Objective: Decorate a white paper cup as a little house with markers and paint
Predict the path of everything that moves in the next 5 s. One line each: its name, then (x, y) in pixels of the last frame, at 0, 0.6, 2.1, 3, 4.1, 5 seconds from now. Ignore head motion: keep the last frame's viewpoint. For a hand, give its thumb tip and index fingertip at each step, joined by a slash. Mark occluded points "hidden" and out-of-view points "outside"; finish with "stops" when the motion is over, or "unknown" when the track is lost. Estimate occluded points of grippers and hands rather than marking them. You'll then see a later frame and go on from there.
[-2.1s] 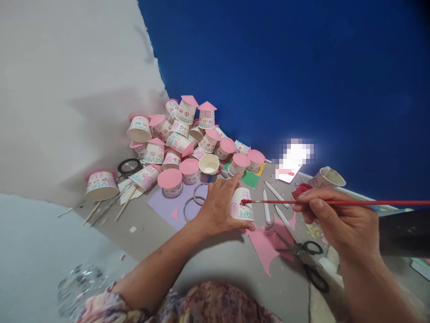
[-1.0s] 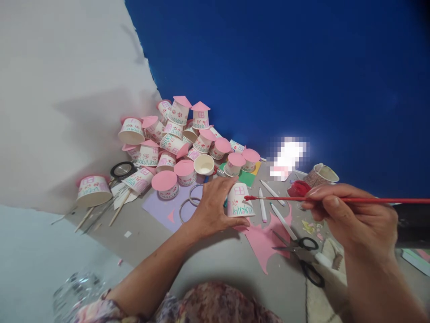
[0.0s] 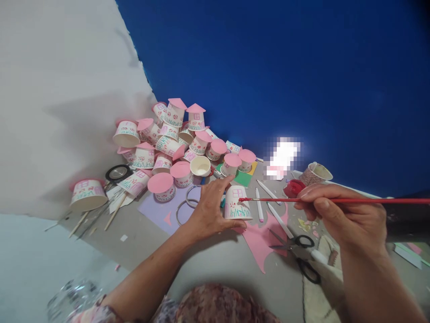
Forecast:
long red paintbrush: (335, 200) (343, 200) (346, 201) (356, 199) (366, 200) (370, 199)
left hand: (249, 229)/(235, 178) (248, 228)/(234, 173) (249, 232)/(232, 173) (248, 225)/(231, 173) stops
right hand: (315, 196)/(306, 203) (318, 198)/(309, 200) (315, 199)/(307, 202) (333, 196)/(321, 197) stops

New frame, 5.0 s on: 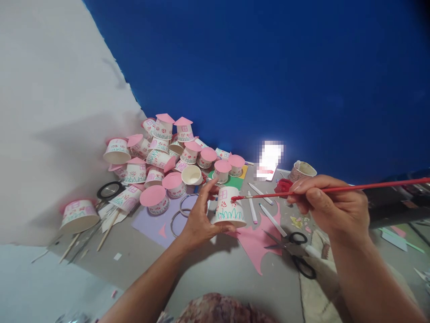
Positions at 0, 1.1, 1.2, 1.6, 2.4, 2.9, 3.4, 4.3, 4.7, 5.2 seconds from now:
white paper cup with drawn windows and grass: (229, 206) (227, 206) (227, 206) (225, 205) (222, 202) (223, 204) (221, 203) (223, 205) stops
left hand: (237, 230)/(217, 177) (231, 230)/(215, 177) (231, 230)/(215, 177) (229, 228)/(213, 176) (227, 225)/(212, 176) (227, 226)/(214, 177) (220, 222)/(214, 177) stops

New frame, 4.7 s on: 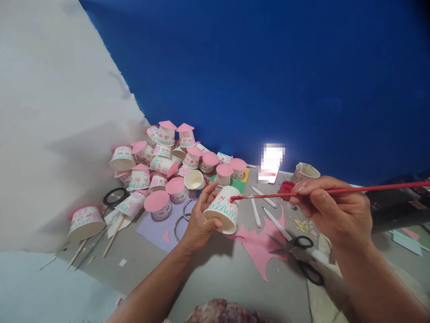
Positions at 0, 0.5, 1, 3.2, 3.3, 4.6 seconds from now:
white paper cup with drawn windows and grass: (224, 209) (225, 210) (224, 208) (243, 168) (245, 171) (242, 180)
long red paintbrush: (331, 191) (330, 192) (327, 194) (352, 170) (351, 172) (346, 191)
left hand: (219, 225)/(218, 182) (221, 226)/(218, 183) (221, 226)/(219, 183) (233, 185)/(243, 154) (233, 187)/(246, 155) (232, 197)/(249, 166)
right hand: (309, 190)/(301, 192) (311, 190)/(301, 193) (308, 192)/(301, 195) (356, 166)/(348, 167) unknown

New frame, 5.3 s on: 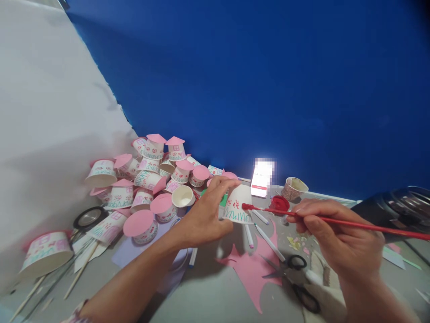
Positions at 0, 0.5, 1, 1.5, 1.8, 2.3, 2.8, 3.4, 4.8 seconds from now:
white paper cup with drawn windows and grass: (237, 205) (240, 204) (241, 206) (242, 206) (242, 205) (243, 204) (242, 207) (243, 204) (248, 204)
long red paintbrush: (336, 222) (351, 221) (351, 221) (354, 223) (355, 222) (357, 225) (359, 227) (362, 224) (385, 225)
left hand: (224, 223)/(243, 188) (227, 222)/(244, 187) (227, 223)/(246, 188) (229, 223)/(245, 189) (229, 223)/(245, 188) (228, 221)/(244, 187) (227, 224)/(246, 190) (232, 222)/(245, 186) (237, 224)/(247, 187)
right hand: (302, 214)/(297, 215) (308, 214)/(304, 213) (307, 214)/(304, 213) (309, 215)/(305, 214) (309, 214)/(306, 214) (313, 217)/(310, 216) (306, 218)/(304, 221) (315, 215)/(313, 215) (329, 213)/(326, 214)

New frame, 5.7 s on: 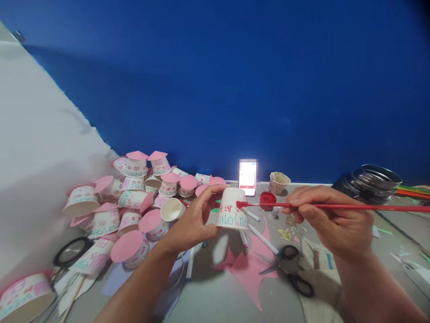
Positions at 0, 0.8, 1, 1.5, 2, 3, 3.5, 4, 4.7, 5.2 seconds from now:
long red paintbrush: (334, 206) (331, 207) (331, 210) (332, 209) (334, 209) (339, 210) (343, 207) (350, 213) (353, 213) (356, 212)
right hand: (297, 206)/(293, 206) (302, 208)/(298, 208) (298, 212)/(294, 212) (299, 209)/(294, 210) (299, 210)/(294, 211) (300, 211)/(293, 213) (307, 208)/(304, 209) (312, 216)/(307, 214) stops

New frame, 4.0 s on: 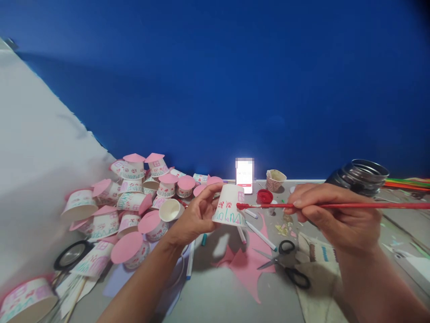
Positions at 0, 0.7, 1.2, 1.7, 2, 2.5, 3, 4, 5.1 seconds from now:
white paper cup with drawn windows and grass: (230, 205) (231, 205) (231, 205) (232, 205) (232, 206) (233, 207) (232, 205) (231, 204) (240, 209)
long red paintbrush: (334, 205) (337, 206) (339, 205) (339, 204) (342, 204) (341, 205) (343, 204) (348, 203) (282, 225)
left hand: (228, 228)/(227, 188) (228, 228)/(228, 187) (229, 228)/(228, 187) (229, 228)/(228, 188) (229, 228)/(229, 188) (230, 228)/(230, 188) (229, 228)/(229, 188) (228, 226)/(229, 186) (233, 228)/(236, 188)
right hand: (301, 210)/(296, 208) (300, 208)/(295, 207) (301, 208)/(296, 206) (300, 207)/(294, 206) (304, 208)/(299, 207) (299, 210)/(292, 210) (299, 208)/(294, 209) (303, 206)/(297, 205) (258, 222)/(250, 186)

